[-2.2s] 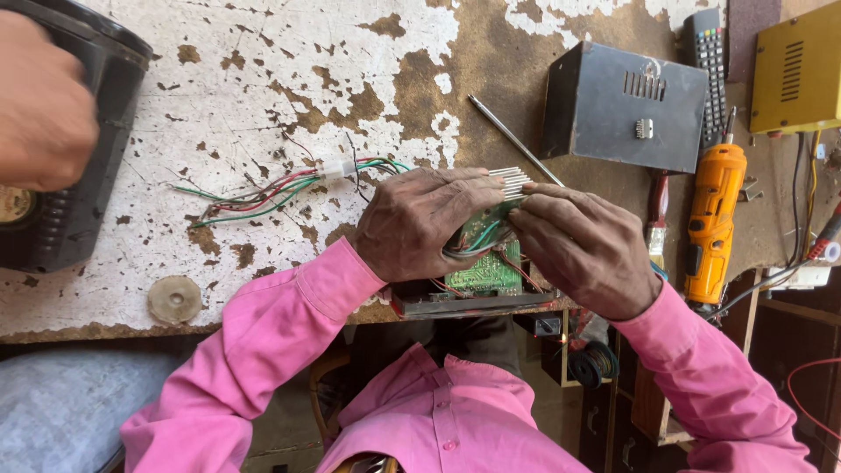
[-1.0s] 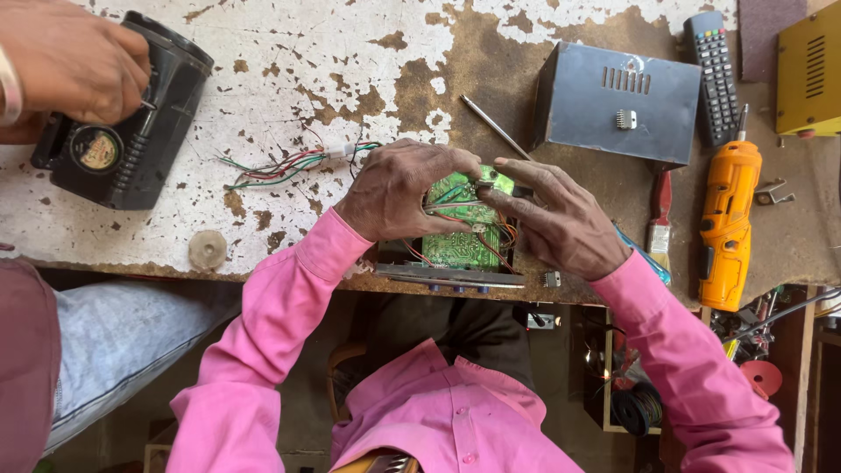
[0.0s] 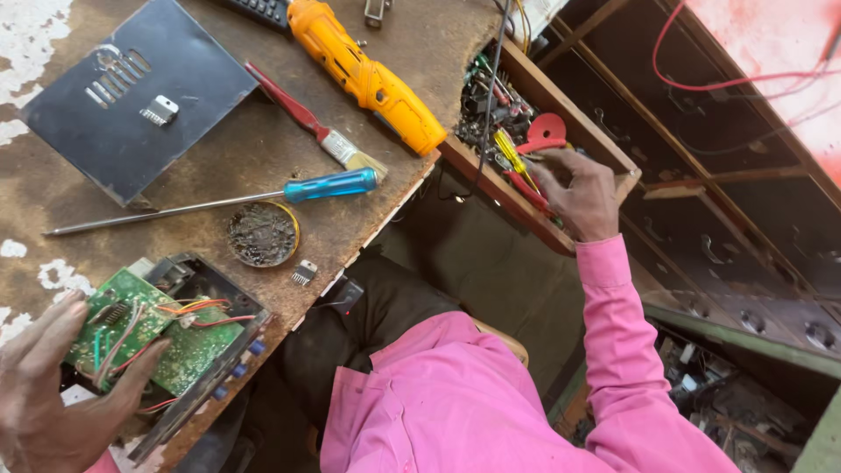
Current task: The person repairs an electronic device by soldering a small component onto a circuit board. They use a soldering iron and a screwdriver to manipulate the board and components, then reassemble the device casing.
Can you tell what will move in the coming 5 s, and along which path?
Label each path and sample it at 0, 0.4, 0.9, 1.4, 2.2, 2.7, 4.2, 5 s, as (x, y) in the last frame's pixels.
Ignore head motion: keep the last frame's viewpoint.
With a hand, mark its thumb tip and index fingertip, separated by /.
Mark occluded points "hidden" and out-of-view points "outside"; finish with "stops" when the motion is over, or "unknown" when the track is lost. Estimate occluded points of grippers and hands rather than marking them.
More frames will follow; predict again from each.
circuit board with metal heat sink: (116, 326) (185, 282) (221, 261) (240, 254) (239, 262) (239, 255) (197, 258) (211, 236)
small yellow screwdriver: (514, 158) (600, 110) (346, 189) (269, 229) (296, 223) (271, 228) (198, 241) (192, 221)
left hand: (158, 350)/(81, 305) (228, 304)/(146, 261) (267, 282)/(204, 233) (290, 276)/(229, 229) (290, 290)/(223, 237) (287, 284)/(223, 231) (246, 264)/(173, 223) (253, 232)/(189, 196)
right hand: (526, 163)/(534, 145) (543, 116)/(553, 101) (366, 195)/(323, 159) (318, 218)/(264, 233) (332, 224)/(273, 238) (315, 224)/(262, 234) (225, 236)/(177, 231) (220, 210)/(195, 199)

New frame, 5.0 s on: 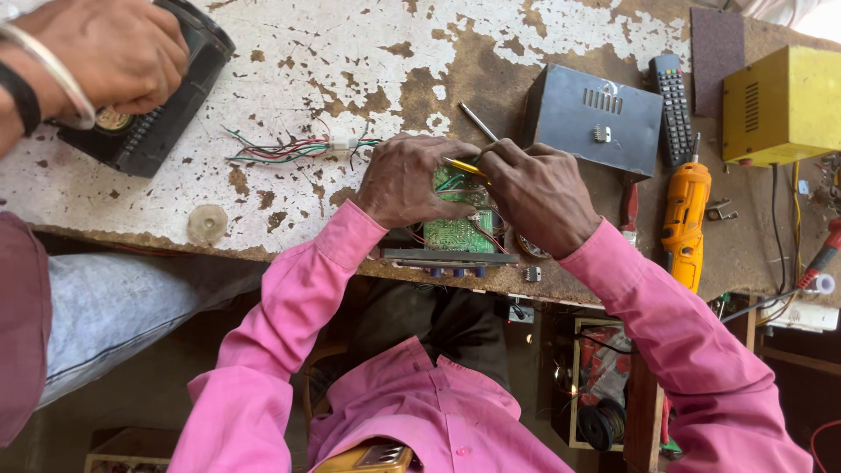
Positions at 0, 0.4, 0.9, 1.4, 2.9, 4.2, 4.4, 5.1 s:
circuit board with metal heat sink: (460, 185) (464, 187) (445, 188) (461, 185) (458, 273) (493, 289) (495, 290) (501, 291)
small yellow screwdriver: (470, 169) (478, 172) (441, 172) (467, 163) (580, 286) (597, 305) (600, 303) (574, 322)
left hand: (484, 212)/(479, 157) (486, 212)/(486, 157) (458, 218)/(461, 155) (468, 222)/(467, 157) (443, 306)/(457, 289) (487, 346)/(490, 329) (489, 347)/(491, 329) (496, 349)/(498, 328)
right hand: (488, 182)/(491, 164) (485, 185)/(482, 163) (472, 176)/(462, 164) (472, 173)/(473, 157) (543, 293)/(535, 267) (556, 315)/(546, 292) (557, 313)/(547, 288) (567, 319)/(531, 292)

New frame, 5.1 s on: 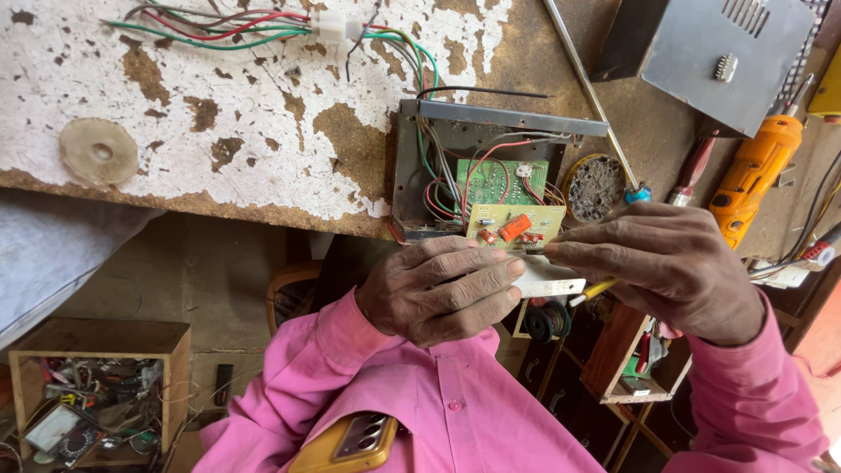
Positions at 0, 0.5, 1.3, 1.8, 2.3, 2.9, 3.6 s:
circuit board with metal heat sink: (518, 243) (513, 241) (516, 240) (514, 244) (519, 250) (519, 268) (536, 281)
small yellow screwdriver: (595, 289) (580, 279) (591, 270) (579, 283) (583, 298) (604, 371) (596, 340)
left hand: (504, 311)/(514, 294) (497, 302)/(507, 292) (500, 298)/(508, 290) (499, 306)/(497, 291) (492, 311)/(505, 302) (485, 322)/(495, 321) (492, 323)/(500, 318)
right hand: (585, 281)/(552, 248) (577, 273)/(537, 245) (582, 273)/(545, 243) (574, 281)/(535, 251) (585, 284)/(542, 257) (547, 355)/(567, 291) (557, 354)/(558, 280)

